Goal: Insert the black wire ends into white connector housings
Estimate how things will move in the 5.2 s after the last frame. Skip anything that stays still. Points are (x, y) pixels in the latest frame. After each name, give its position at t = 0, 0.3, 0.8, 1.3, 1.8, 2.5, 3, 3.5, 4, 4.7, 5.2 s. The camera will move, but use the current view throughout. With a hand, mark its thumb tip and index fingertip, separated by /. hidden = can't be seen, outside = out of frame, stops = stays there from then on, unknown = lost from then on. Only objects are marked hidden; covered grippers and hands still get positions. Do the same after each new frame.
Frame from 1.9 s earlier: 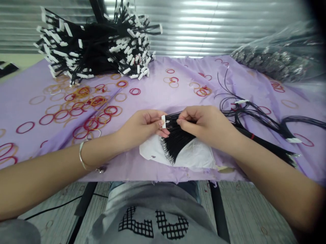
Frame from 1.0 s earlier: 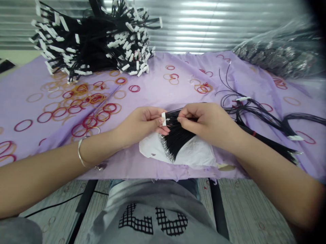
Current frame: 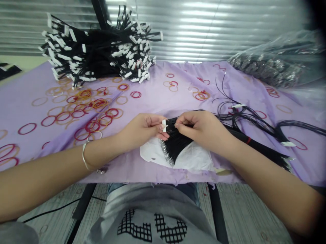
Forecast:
black wire harness with white connectors: (176, 119) (175, 120) (178, 114) (179, 113) (177, 117) (177, 117) (177, 118) (177, 118) (178, 119) (201, 106) (283, 40)
left hand: (169, 128)/(175, 128) (170, 130)/(175, 129) (165, 122)/(169, 123) (166, 122)/(169, 123) (169, 125)/(170, 125) (169, 127)/(172, 126) (169, 128)/(173, 127) (169, 128)/(173, 127) (170, 128)/(174, 126) (182, 125)/(183, 111) (183, 171)/(183, 136)
right hand: (179, 127)/(178, 131) (176, 128)/(174, 131) (178, 134)/(174, 132) (180, 133)/(176, 135) (181, 127)/(181, 132) (180, 129)/(179, 133) (181, 130)/(179, 134) (182, 130)/(179, 134) (175, 128)/(176, 133) (218, 115)/(208, 103) (325, 32)/(304, 39)

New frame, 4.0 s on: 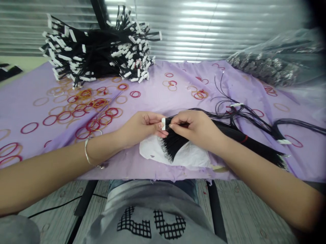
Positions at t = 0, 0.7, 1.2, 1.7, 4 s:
black wire harness with white connectors: (176, 117) (199, 105) (278, 40) (282, 112) hidden
left hand: (169, 127)/(172, 124) (179, 123)/(181, 109) (181, 168)/(181, 134) (178, 166)/(182, 134) unknown
right hand: (173, 126)/(174, 131) (216, 113)/(206, 102) (317, 32)/(298, 38) (290, 112)/(288, 105) (196, 134)/(194, 126)

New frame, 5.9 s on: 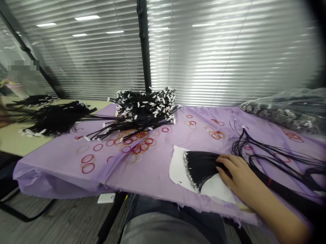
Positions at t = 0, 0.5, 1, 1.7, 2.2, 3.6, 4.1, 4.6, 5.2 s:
black wire harness with white connectors: hidden (114, 165) (116, 152) (120, 134) (213, 93) (205, 138) stops
right hand: (217, 167)/(216, 161) (217, 168)/(215, 160) (217, 168)/(215, 160) (218, 168)/(215, 160) (235, 103)/(231, 104) (200, 154)/(196, 155) (200, 150)/(198, 151) stops

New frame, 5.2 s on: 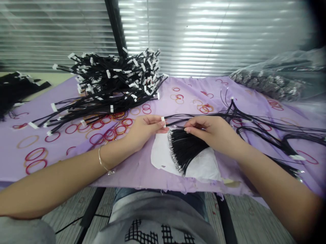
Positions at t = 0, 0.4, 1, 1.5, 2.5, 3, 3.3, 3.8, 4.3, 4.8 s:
black wire harness with white connectors: (195, 115) (199, 118) (199, 119) (198, 120) (198, 118) (203, 111) (215, 95) (217, 98) (217, 98) (213, 103)
left hand: (168, 123)/(167, 122) (175, 136)/(176, 134) (176, 138)/(176, 138) (176, 138)/(176, 138) (177, 140)/(178, 141) (178, 127)/(178, 127) (189, 106)/(187, 107) (189, 109)/(187, 108) (187, 110)/(186, 109) (185, 115)/(182, 116)
right hand: (186, 130)/(184, 131) (185, 134)/(186, 138) (187, 136)/(186, 139) (187, 137)/(186, 140) (182, 137)/(181, 140) (191, 127)/(186, 124) (185, 131)/(179, 128) (191, 135)/(188, 133) (187, 138)/(187, 137) (186, 129)/(185, 131)

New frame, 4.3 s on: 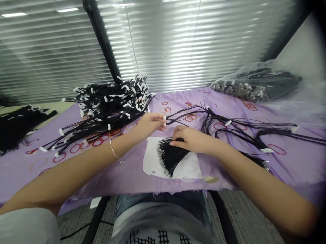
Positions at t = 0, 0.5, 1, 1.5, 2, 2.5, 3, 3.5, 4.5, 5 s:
black wire harness with white connectors: (187, 110) (185, 115) (184, 117) (179, 120) (180, 121) (180, 122) (179, 126) stops
left hand: (167, 122)/(167, 122) (166, 127)/(165, 127) (166, 132)/(166, 132) (164, 131)/(164, 131) (163, 132)/(164, 135) (165, 136)/(165, 136) (165, 142)/(167, 142) stops
right hand: (171, 145)/(173, 145) (171, 137)/(171, 140) (174, 143)/(175, 142) (176, 150)/(175, 152) (174, 144)/(170, 146) (171, 139)/(171, 142) (175, 140)/(177, 144) stops

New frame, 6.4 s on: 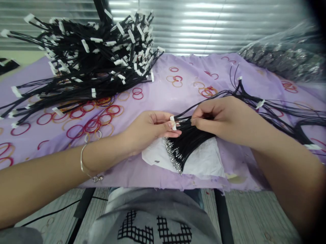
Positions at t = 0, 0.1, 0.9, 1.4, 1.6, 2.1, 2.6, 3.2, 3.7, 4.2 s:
right hand: (196, 123)/(198, 128) (196, 123)/(197, 128) (197, 124)/(197, 129) (198, 124)/(196, 127) (198, 125)/(198, 128) (196, 124)/(196, 129) (196, 123)/(196, 129) (195, 122)/(194, 127) (195, 125)/(193, 131) (193, 124)/(188, 127)

